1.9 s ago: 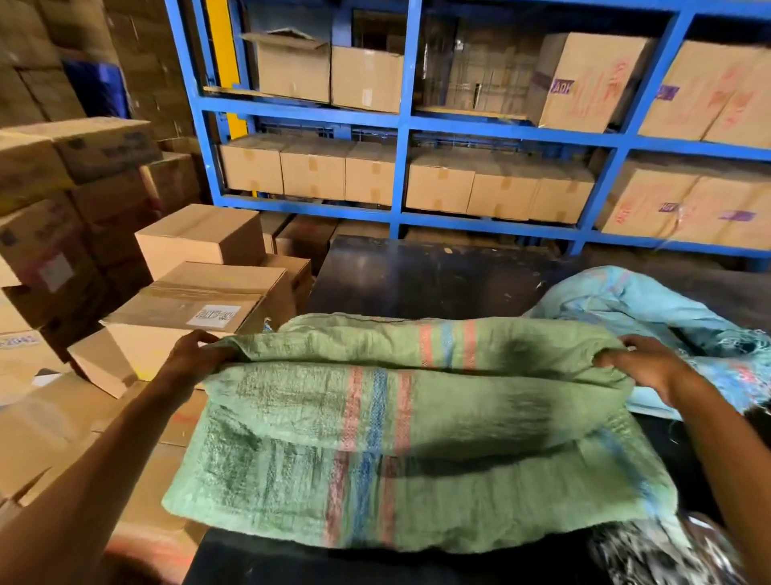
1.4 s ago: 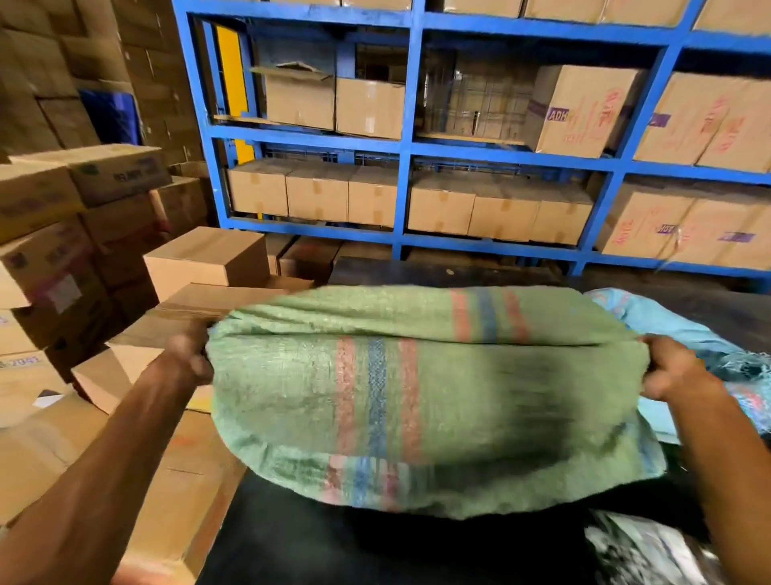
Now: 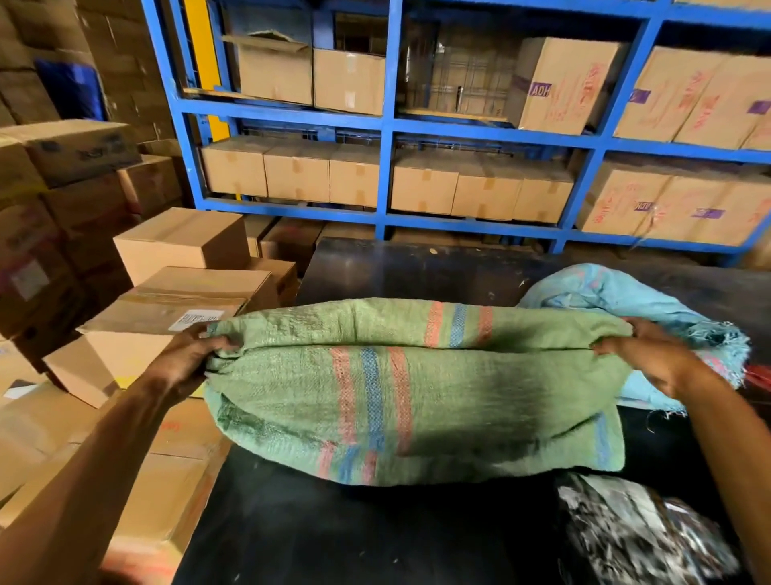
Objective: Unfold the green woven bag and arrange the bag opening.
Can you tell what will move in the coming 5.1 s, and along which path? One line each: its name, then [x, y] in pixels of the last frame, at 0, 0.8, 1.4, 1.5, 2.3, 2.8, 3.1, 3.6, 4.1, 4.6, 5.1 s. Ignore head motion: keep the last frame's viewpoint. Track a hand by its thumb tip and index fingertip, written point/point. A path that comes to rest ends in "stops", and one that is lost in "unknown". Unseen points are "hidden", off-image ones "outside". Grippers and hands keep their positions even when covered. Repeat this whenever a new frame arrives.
green woven bag: [416, 388] [410, 367] [409, 368] [413, 367] [405, 353] [398, 357] [410, 362] [409, 352] [409, 349] stops
left hand: [238, 348]/[242, 338] [222, 304]/[240, 318] [253, 332]/[263, 324] [263, 319]/[286, 321] [257, 342]/[242, 324] [226, 319]/[255, 329] [243, 311]/[252, 326] [228, 305]/[251, 313] [255, 331]/[244, 317] [228, 311]/[247, 323] [266, 338]/[254, 326]
right hand: [595, 354]/[593, 337] [591, 287]/[574, 305] [570, 331]/[579, 328] [566, 318]/[564, 321] [556, 326]/[570, 307] [554, 298]/[541, 314] [580, 306]/[561, 310] [585, 310]/[560, 321] [557, 318]/[568, 314] [584, 290]/[570, 305] [567, 324]/[570, 314]

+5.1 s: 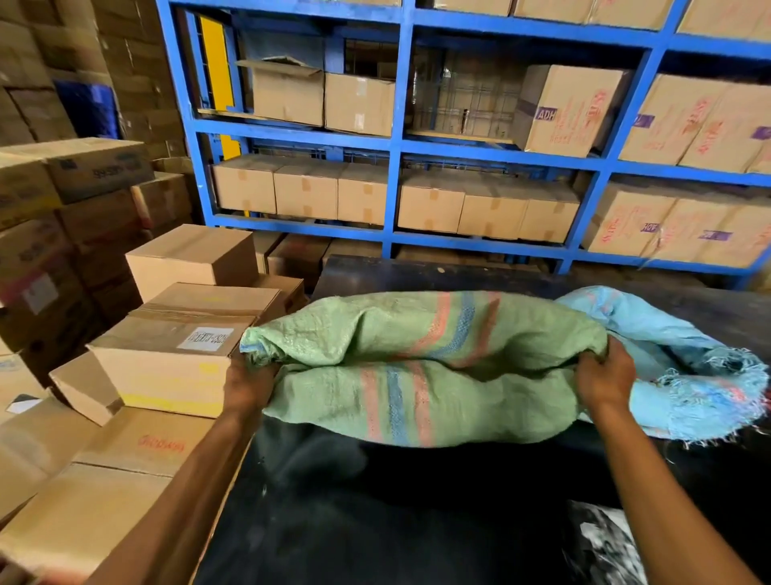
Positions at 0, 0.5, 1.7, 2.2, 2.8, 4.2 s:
green woven bag: [422, 368] [432, 380] [423, 427] [432, 420] [421, 454] [428, 419]
left hand: [279, 361]/[267, 347] [250, 355]/[264, 351] [307, 393]/[294, 395] [256, 351]/[273, 358] [315, 411]/[288, 416] [274, 394]/[297, 397]
right hand: [586, 351]/[588, 341] [610, 331]/[593, 337] [567, 380]/[568, 388] [596, 384]/[576, 389] [530, 431]/[561, 436] [560, 387]/[553, 395]

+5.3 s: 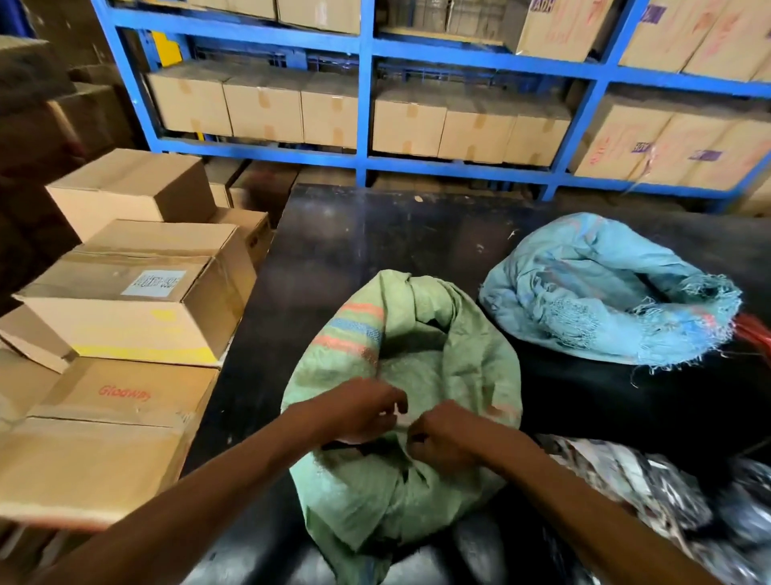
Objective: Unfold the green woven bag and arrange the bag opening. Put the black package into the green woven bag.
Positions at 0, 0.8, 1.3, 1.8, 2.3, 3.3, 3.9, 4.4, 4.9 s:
green woven bag: [401, 416] [380, 512] [380, 512] [380, 512] [380, 512] [380, 512] [353, 511] [350, 510] [374, 549]
flat black package with torn label: [608, 482] [608, 482] [624, 526] [759, 530] [758, 442] [414, 414] [376, 400] stops
flat black package with white shipping label: hidden hidden hidden [610, 536] [641, 509] [331, 437] [409, 506] [369, 523] [382, 533]
left hand: [394, 412]/[403, 404] [530, 475]/[534, 473] [545, 540]/[534, 544] [622, 556]/[551, 524] [610, 511]/[581, 490] [312, 424]/[322, 420] outside/[349, 573] outside outside
right hand: [408, 445]/[416, 446] [604, 461]/[608, 440] [618, 516]/[623, 485] outside outside [411, 390]/[407, 410] [434, 471]/[433, 474] [383, 485]/[382, 497] [400, 514]/[420, 505]

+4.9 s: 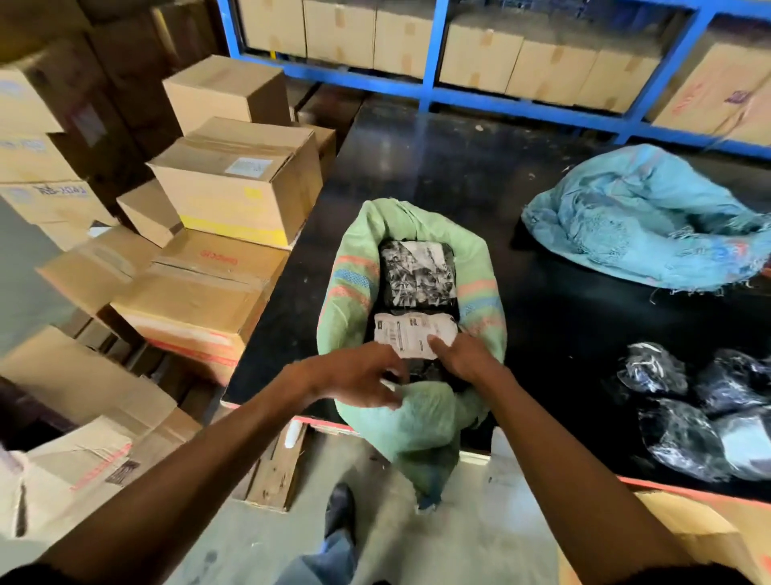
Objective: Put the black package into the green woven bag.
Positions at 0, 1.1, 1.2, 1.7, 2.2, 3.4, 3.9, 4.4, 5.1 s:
green woven bag: [412, 332] [410, 328] [414, 316] [413, 310] [421, 303] [415, 316] stops
flat black package with torn label: [418, 275] [420, 274] [419, 273] [419, 281] [419, 282] [422, 260] stops
small round black bundle: [653, 369] [653, 369] [653, 369] [653, 369] [653, 369] [653, 366] [657, 371] [575, 300] [408, 286]
small round black bundle: [683, 439] [683, 439] [683, 439] [683, 439] [683, 439] [669, 429] [648, 433] [621, 337] [451, 281]
left hand: [410, 403]/[408, 386] [377, 220]/[378, 203] [386, 210]/[387, 191] [453, 227]/[451, 226] [465, 226]/[469, 212] [657, 366]/[611, 345] [656, 375]/[641, 378] [561, 312]/[544, 278] [400, 295]/[396, 284]
right hand: [430, 334]/[445, 342] [405, 300]/[438, 271] [405, 298]/[435, 273] [423, 310]/[451, 267] [422, 296]/[446, 266] [692, 479]/[684, 434] [677, 464]/[667, 435] [620, 348]/[640, 328] [430, 294]/[477, 265]

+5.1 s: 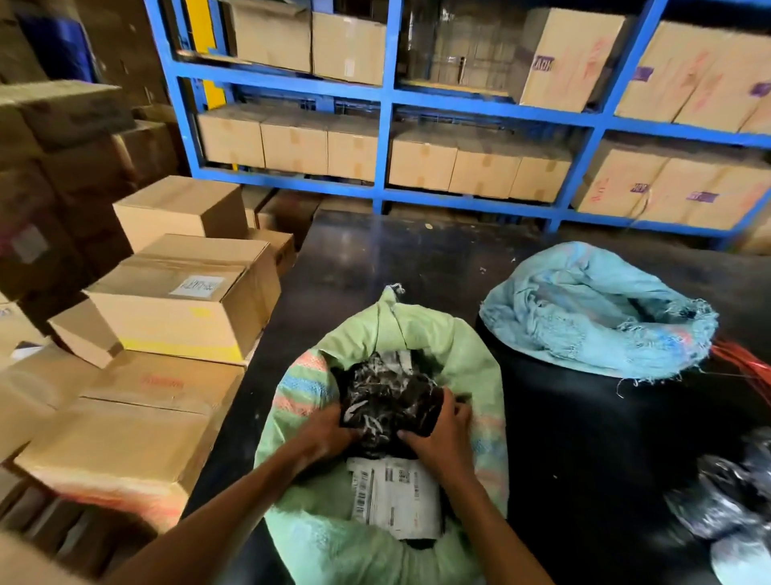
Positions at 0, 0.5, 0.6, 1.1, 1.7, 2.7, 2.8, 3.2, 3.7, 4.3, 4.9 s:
small round black bundle: [371, 416] [372, 427] [371, 430] [369, 432] [374, 434] [368, 442] stops
small round black bundle: [417, 404] [410, 415] [411, 417] [411, 419] [417, 437] [427, 443] stops
black wrapped cylinder: [711, 497] [711, 497] [711, 497] [711, 497] [711, 497] [711, 497] [711, 497] [711, 497] [643, 463] [380, 395] [365, 371]
black wrapped cylinder with white label: [743, 558] [743, 558] [743, 558] [743, 558] [743, 558] [743, 558] [743, 558] [750, 566] [668, 507] [448, 388] [418, 366]
left hand: [363, 430]/[359, 413] [362, 413]/[357, 409] [360, 415]/[353, 414] [361, 414]/[358, 414] [365, 421]/[359, 443] [427, 402]/[418, 389] [485, 409]/[476, 395] [708, 507]/[707, 454] [665, 506]/[640, 475] [409, 395]/[372, 413] [393, 372]/[366, 336]
right hand: [395, 429]/[442, 386] [401, 445]/[433, 387] [406, 447]/[438, 388] [404, 440]/[431, 383] [410, 468]/[415, 408] [466, 431]/[460, 422] [529, 426]/[518, 422] outside [738, 549]/[722, 516] [482, 403]/[471, 380] [401, 363]/[442, 328]

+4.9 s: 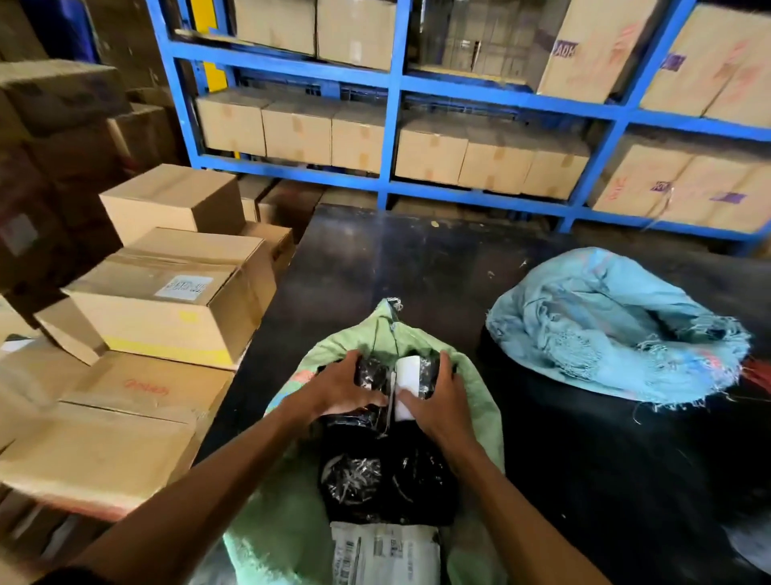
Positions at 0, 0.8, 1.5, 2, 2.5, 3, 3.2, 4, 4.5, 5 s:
black wrapped cylinder: [358, 392] [367, 367] stops
black wrapped cylinder with white label: [417, 386] [428, 378] stops
black wrapped cylinder: outside outside outside outside [504, 503] [379, 450] [379, 453] [514, 523] stops
black wrapped cylinder: hidden hidden outside outside [568, 487] [432, 445] [432, 446] [488, 487] stops
left hand: [387, 397]/[360, 352] [432, 351]/[424, 332] outside outside/[746, 471] [498, 427]/[438, 411] [387, 436]/[334, 388] [387, 436]/[337, 391] outside/[749, 450] outside [744, 517]/[705, 504]
right hand: [397, 387]/[443, 348] [474, 376]/[484, 365] outside outside [536, 438]/[555, 381] [417, 441]/[452, 408] [416, 439]/[452, 410] outside outside outside

